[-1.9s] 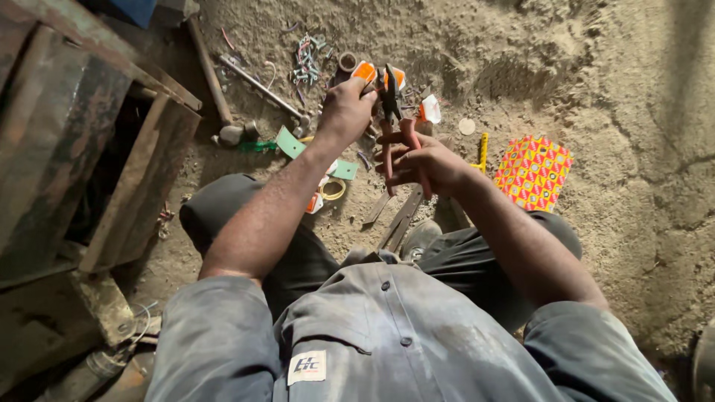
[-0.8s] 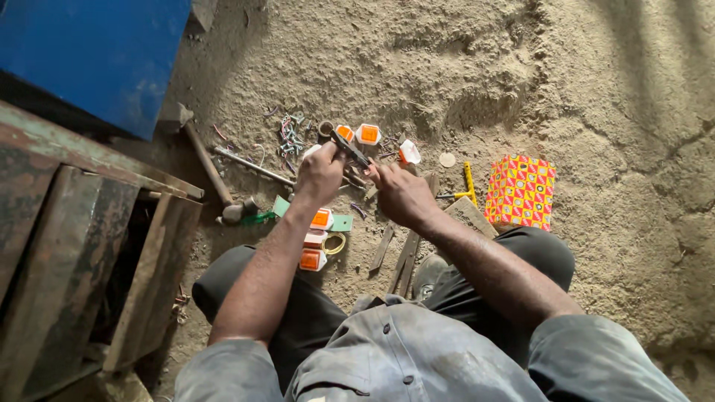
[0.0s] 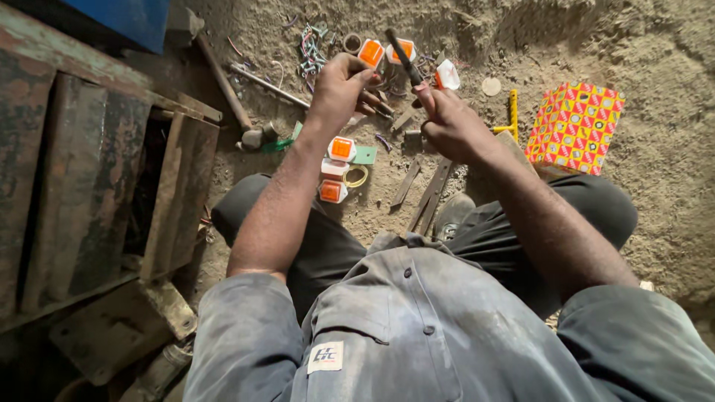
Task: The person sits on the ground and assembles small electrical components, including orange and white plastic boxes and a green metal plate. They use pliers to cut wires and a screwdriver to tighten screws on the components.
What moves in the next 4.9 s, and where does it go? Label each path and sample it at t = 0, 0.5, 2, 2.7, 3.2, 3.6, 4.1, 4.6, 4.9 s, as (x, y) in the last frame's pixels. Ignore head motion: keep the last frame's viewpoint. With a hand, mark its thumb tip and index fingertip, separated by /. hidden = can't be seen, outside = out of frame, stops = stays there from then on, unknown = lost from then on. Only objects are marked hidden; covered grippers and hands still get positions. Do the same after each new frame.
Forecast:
red-handled pliers: (416, 78) (403, 91) (439, 203) (439, 193) stops
green plate with orange lamp: (338, 148) (338, 148) (338, 148) (362, 128) (394, 49) (371, 76) (361, 67) (364, 64) (349, 61)
red and white lamp: hidden hidden hidden hidden (332, 119) (328, 102) (325, 108) (321, 114) (314, 87)
left hand: (370, 68)/(371, 69) (375, 82)/(382, 80) unknown
right hand: (432, 121)/(426, 104) (426, 121)/(421, 97) (427, 163)/(435, 155) (404, 109)/(407, 108) (450, 62)/(446, 56) (414, 99)/(409, 76) (407, 94)/(409, 69) (421, 74)/(424, 52) (409, 90)/(413, 64)

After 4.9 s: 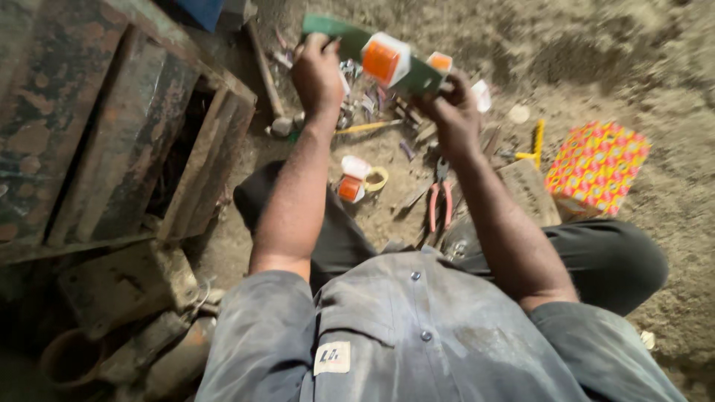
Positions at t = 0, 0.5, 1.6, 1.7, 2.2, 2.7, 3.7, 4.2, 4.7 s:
green plate with orange lamp: (381, 58) (382, 87) (408, 143) (407, 146) (404, 148) (397, 138) (400, 140) (419, 156) (403, 156)
red and white lamp: (343, 82) (335, 79) hidden hidden (363, 117) (379, 118) (412, 122) (418, 145) (426, 112)
left hand: (335, 42)/(330, 43) (333, 40)/(331, 38) (408, 104)/(409, 99) (408, 105)/(408, 99) (402, 113)/(406, 106) (405, 100)/(400, 98) (411, 107)/(410, 85) (417, 127)/(413, 108) (426, 127)/(424, 92)
right hand: (429, 97)/(437, 74) (415, 104)/(420, 76) (425, 114)/(419, 96) (425, 116)/(417, 97) (424, 121)/(416, 103) (418, 113)/(415, 98) (428, 99)/(419, 98) (439, 92)/(435, 98) (457, 91)/(448, 95)

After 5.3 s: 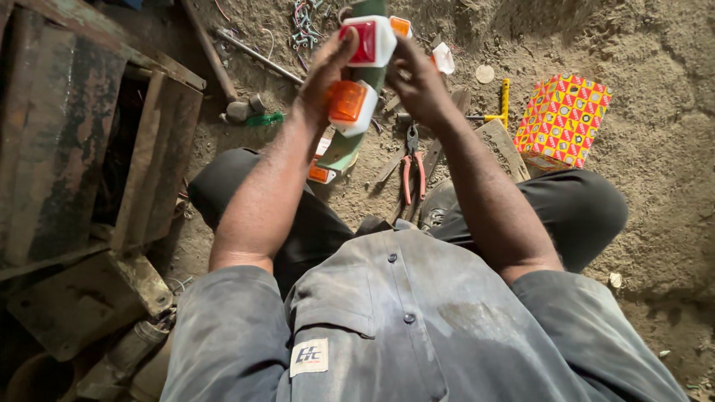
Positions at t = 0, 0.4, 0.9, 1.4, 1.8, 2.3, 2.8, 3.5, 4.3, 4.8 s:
green plate with orange lamp: (351, 103) (351, 94) (377, 107) (382, 108) (370, 102) (368, 99) (356, 99) (364, 121) (365, 123) (255, 111)
red and white lamp: (366, 41) (358, 33) (384, 54) (393, 54) (374, 46) (364, 41) (356, 34) (388, 61) (384, 61) (238, 45)
left hand: (346, 38)/(368, 29) (349, 42)/(357, 19) (389, 67)/(375, 31) (381, 59)/(388, 38) (369, 49)/(375, 37) (369, 40)/(369, 37) (363, 33)/(366, 29) (390, 67)/(393, 53) (384, 64)/(384, 60) (222, 28)/(221, 28)
right hand: (393, 66)/(387, 43) (409, 75)/(404, 70) (383, 75)/(407, 25) (386, 66)/(415, 43) (368, 84)/(403, 39) (356, 103)/(384, 45) (367, 104)/(384, 35) (373, 92)/(400, 22) (370, 98)/(397, 22) (395, 80)/(397, 75)

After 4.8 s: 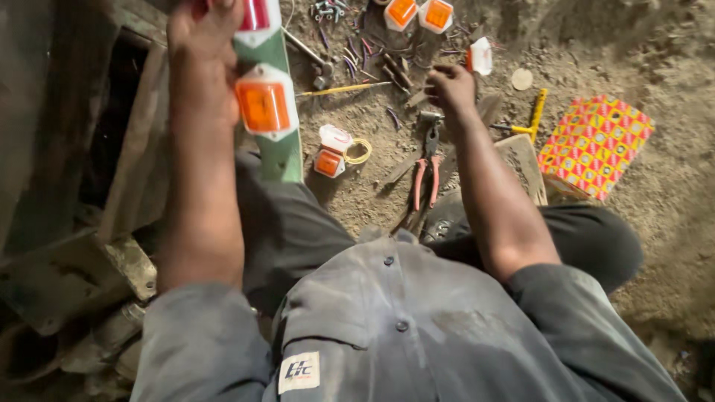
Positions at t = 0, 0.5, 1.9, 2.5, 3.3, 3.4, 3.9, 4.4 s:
green plate with orange lamp: (266, 103) (256, 80) (188, 82) (185, 76) (186, 78) (189, 79) (218, 64) (272, 77)
red and white lamp: (252, 16) outside (177, 6) outside outside outside outside outside
left hand: outside outside (211, 30)/outside (207, 14)/outside (206, 12)/outside (206, 15)/outside outside (289, 13)/outside
right hand: (427, 68)/(429, 62) (358, 38)/(352, 26) outside (328, 22)/(336, 24) (334, 14)/(338, 16) (358, 7)/(357, 8) (594, 72)/(588, 67) (595, 180)/(593, 176)

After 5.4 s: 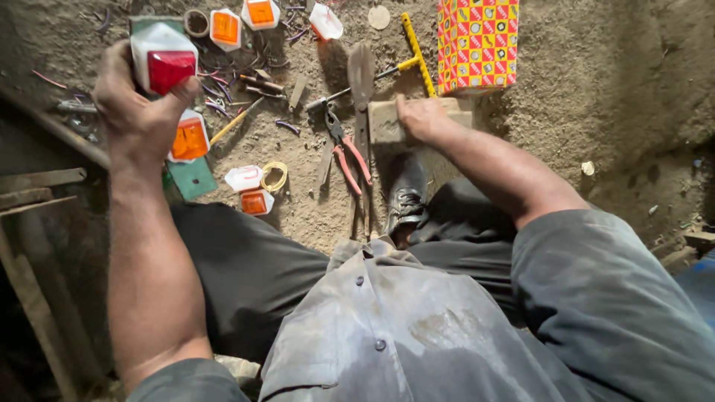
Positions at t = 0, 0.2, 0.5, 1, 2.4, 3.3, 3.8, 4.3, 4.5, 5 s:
green plate with orange lamp: (185, 134) (185, 137) (156, 164) (161, 149) (200, 139) (279, 81) (334, 150) (346, 163) (346, 163) (354, 165)
red and white lamp: (165, 61) (166, 65) (126, 101) (144, 87) (210, 64) outside (344, 98) (365, 120) (365, 120) (377, 126)
dusty rectangular block: (419, 123) (438, 121) stops
small metal screw: (438, 53) (432, 48) (424, 41) hidden (433, 25) hidden hidden hidden hidden hidden
left hand: (200, 83)/(151, 51) (196, 90)/(153, 60) (158, 116)/(117, 92) (169, 100)/(129, 77) (234, 90)/(199, 58) outside (365, 92)/(362, 85) (382, 118)/(378, 116) (383, 118)/(379, 118) (394, 121)/(391, 123)
right hand: (403, 122)/(404, 91) (398, 83)/(402, 77) (417, 37)/(423, 31) (417, 40)/(415, 34) (420, 27)/(422, 16) (400, 95)/(403, 89) (379, 97)/(381, 91) (386, 98)/(385, 98) (391, 103)/(387, 96) (396, 106)/(392, 102)

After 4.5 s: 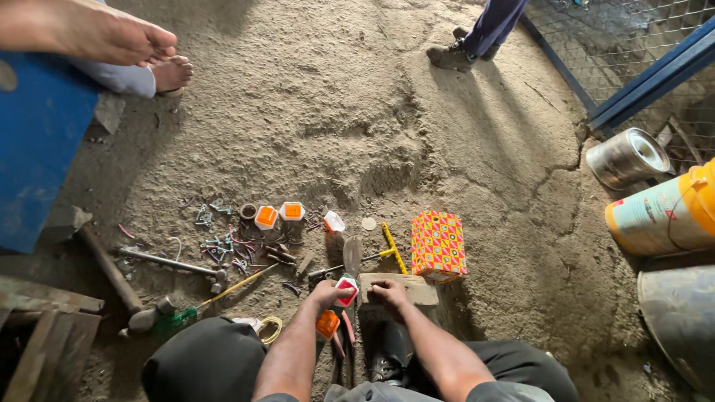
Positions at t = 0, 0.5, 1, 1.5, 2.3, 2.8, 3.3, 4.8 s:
green plate with orange lamp: (327, 322) (333, 324) (333, 327) (341, 321) (338, 321) (332, 332) (334, 333) (346, 335)
red and white lamp: (345, 290) (353, 295) (355, 299) (364, 295) (361, 296) (359, 303) (362, 304) (373, 305)
left hand: (358, 290)/(356, 291) (366, 292)/(363, 295) (366, 299)/(362, 301) (377, 293)/(373, 295) (377, 292)/(365, 288) (371, 299)/(367, 300) (374, 301)/(365, 303) (386, 302)/(372, 305)
right hand: (364, 279)/(362, 275) (367, 281)/(365, 279) (365, 282)/(366, 281) (367, 280)/(370, 278) (368, 280)/(375, 269) (383, 285)/(381, 284) (372, 289)/(372, 286) (380, 295)/(379, 289)

